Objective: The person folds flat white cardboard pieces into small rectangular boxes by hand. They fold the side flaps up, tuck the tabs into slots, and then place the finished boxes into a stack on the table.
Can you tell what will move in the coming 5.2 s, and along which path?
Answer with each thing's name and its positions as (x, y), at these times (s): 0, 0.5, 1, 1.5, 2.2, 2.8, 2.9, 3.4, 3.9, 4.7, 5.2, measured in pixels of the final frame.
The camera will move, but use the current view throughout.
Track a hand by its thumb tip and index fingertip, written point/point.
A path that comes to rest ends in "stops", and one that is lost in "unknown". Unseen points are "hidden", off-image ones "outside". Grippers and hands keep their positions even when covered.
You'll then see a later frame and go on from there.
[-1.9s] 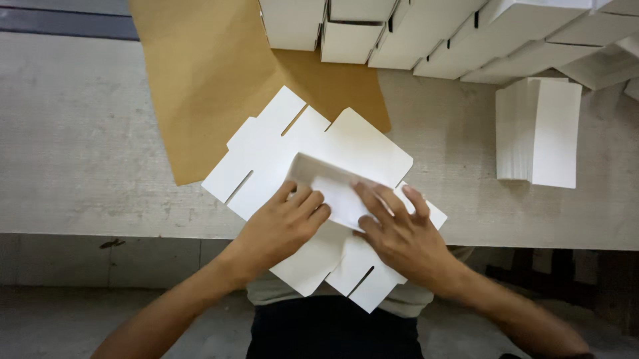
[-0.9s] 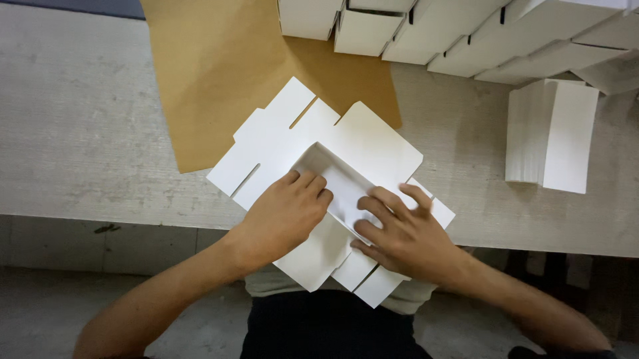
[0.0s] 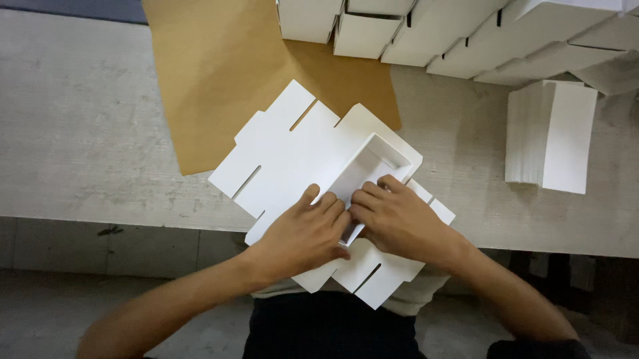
small white folded cardboard box: (363, 184) (363, 185) (364, 187) (363, 190) (434, 197) (440, 197) (437, 197) (403, 182) (400, 192) (397, 195) (595, 63)
white rectangular insert card: (569, 138) (569, 138) (569, 138) (569, 138) (569, 138) (587, 175) (563, 197) (400, 206) (390, 195) (390, 197) hidden
left hand: (347, 253)/(338, 222) (343, 243)/(343, 228) (338, 228)/(334, 242) (339, 242)/(332, 238) (393, 182)/(407, 186) (397, 185)/(413, 185) (393, 185)/(411, 185) (358, 156)/(369, 139) (373, 153)/(385, 147) (383, 148)/(371, 147) (319, 289)/(345, 196)
right hand: (360, 232)/(362, 219) (363, 229)/(362, 217) (368, 223)/(363, 217) (380, 221)/(375, 208) (541, 209)/(590, 172) outside outside (437, 256)/(428, 247) (409, 230)/(394, 223) (398, 248)/(403, 241) (596, 100)/(593, 97)

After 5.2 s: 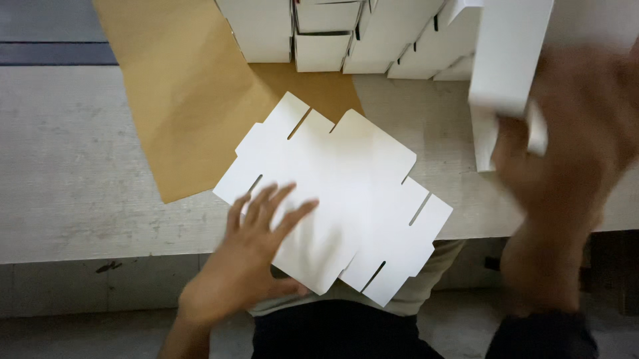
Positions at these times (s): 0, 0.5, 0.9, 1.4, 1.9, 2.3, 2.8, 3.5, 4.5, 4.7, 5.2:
white slotted cardboard box blank: (332, 199) (327, 187) (314, 183) (326, 190) (327, 186) (327, 185) (330, 184) (328, 172) stops
left hand: (302, 297)/(315, 203) (276, 250)/(295, 237) (302, 245)/(317, 240) (279, 236)/(297, 212) (301, 201)/(276, 203) (302, 202)/(290, 177) (303, 207)/(279, 181) (297, 230)/(285, 230) (306, 198)/(309, 193) (312, 200)/(310, 205) (309, 216)/(313, 203)
right hand: (516, 88)/(518, 86) (467, 84)/(535, 6) (403, 239)/(359, 206) (386, 218)/(358, 209) (351, 201)/(381, 204) (304, 215)/(333, 180) (362, 205)/(395, 146) (369, 221)/(372, 220) (353, 221)/(345, 180) (355, 217)/(346, 191) (335, 230)/(331, 196)

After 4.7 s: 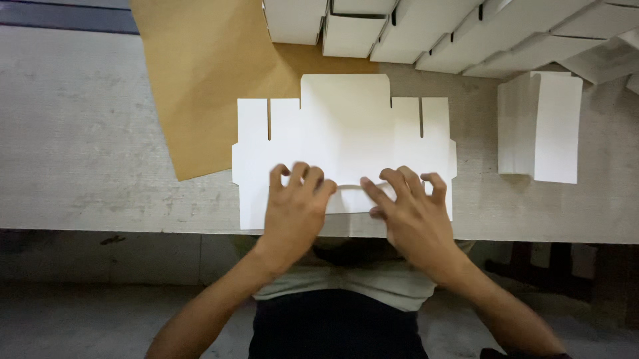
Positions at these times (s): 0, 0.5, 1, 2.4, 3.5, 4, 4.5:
white slotted cardboard box blank: (345, 162) (347, 161) (343, 154) (363, 169) (359, 164) (356, 160) (357, 158)
left hand: (330, 191)/(327, 195) (327, 207)/(333, 193) (319, 213)/(328, 200) (335, 215)/(340, 158) (343, 227)/(345, 202) (343, 221)/(342, 205) (348, 222)/(341, 220)
right hand: (372, 211)/(366, 184) (352, 222)/(350, 187) (448, 204)/(423, 169) (371, 192)/(373, 141) (369, 229)/(371, 206) (359, 223)/(361, 201) (353, 240)/(358, 217)

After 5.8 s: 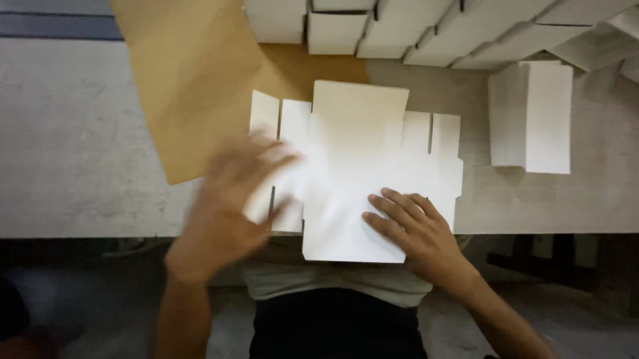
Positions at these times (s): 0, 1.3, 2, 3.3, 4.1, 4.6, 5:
white slotted cardboard box blank: (355, 172) (345, 163) (346, 161) (345, 156) stops
left hand: (295, 197)/(298, 157) (312, 185)/(295, 127) (315, 184)/(295, 137) (315, 200)/(307, 160) (324, 185)/(325, 177) (325, 205)/(325, 196) (323, 207)/(326, 184)
right hand: (413, 229)/(367, 216) (367, 171)/(396, 121) (378, 183)/(400, 154) (359, 200)/(377, 156) (364, 209)/(353, 174) (365, 210)/(351, 183) (381, 204)/(373, 173)

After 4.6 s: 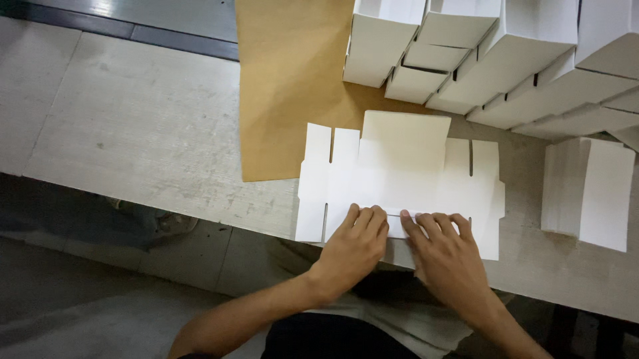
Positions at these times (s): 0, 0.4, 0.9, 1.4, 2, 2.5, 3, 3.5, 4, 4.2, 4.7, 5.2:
white slotted cardboard box blank: (401, 187) (401, 189) (401, 193) (396, 199) (404, 207) (401, 201) (400, 200) (401, 194) (398, 193) stops
left hand: (379, 228)/(379, 221) (376, 230)/(382, 210) (341, 227)/(368, 228) (332, 179)/(342, 192) (350, 212)/(380, 195) (362, 212)/(379, 172) (376, 235)/(380, 176) (366, 241)/(374, 244) (372, 252)/(381, 217) (372, 251)/(375, 230) (367, 256)/(377, 236) (351, 246)/(370, 236)
right hand: (413, 242)/(405, 215) (428, 241)/(425, 211) (485, 268)/(447, 235) (442, 298)/(424, 262) (434, 318)/(403, 273) (414, 221)/(422, 174) (398, 249)/(412, 175) (425, 255)/(422, 256) (392, 259)/(400, 220) (386, 256)/(387, 232) (387, 255)/(388, 242) (412, 263)/(406, 248)

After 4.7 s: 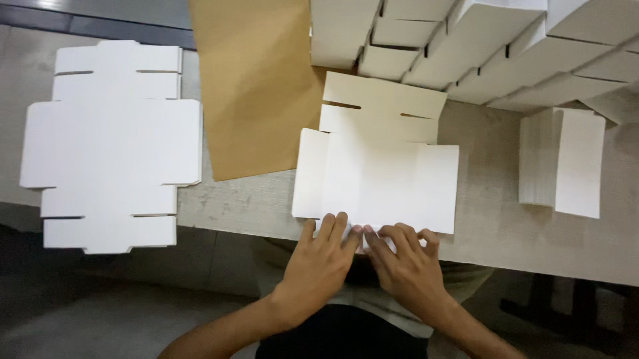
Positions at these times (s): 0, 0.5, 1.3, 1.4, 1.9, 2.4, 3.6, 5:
white slotted cardboard box blank: (376, 179) (372, 179) (363, 204) (359, 210) (360, 207) (361, 206) (368, 197) (374, 173)
left hand: (349, 247)/(357, 225) (331, 239)/(350, 227) (314, 219)/(321, 226) (312, 212)/(321, 223) (318, 215)/(318, 218) (335, 227)/(314, 219) (329, 280)/(351, 217) (348, 208)/(349, 177)
right hand: (369, 244)/(369, 231) (395, 249)/(387, 235) (424, 208)/(408, 190) (420, 229)/(383, 214) (415, 208)/(395, 211) (402, 248)/(404, 227) (417, 216)/(390, 209) (407, 209)/(414, 187)

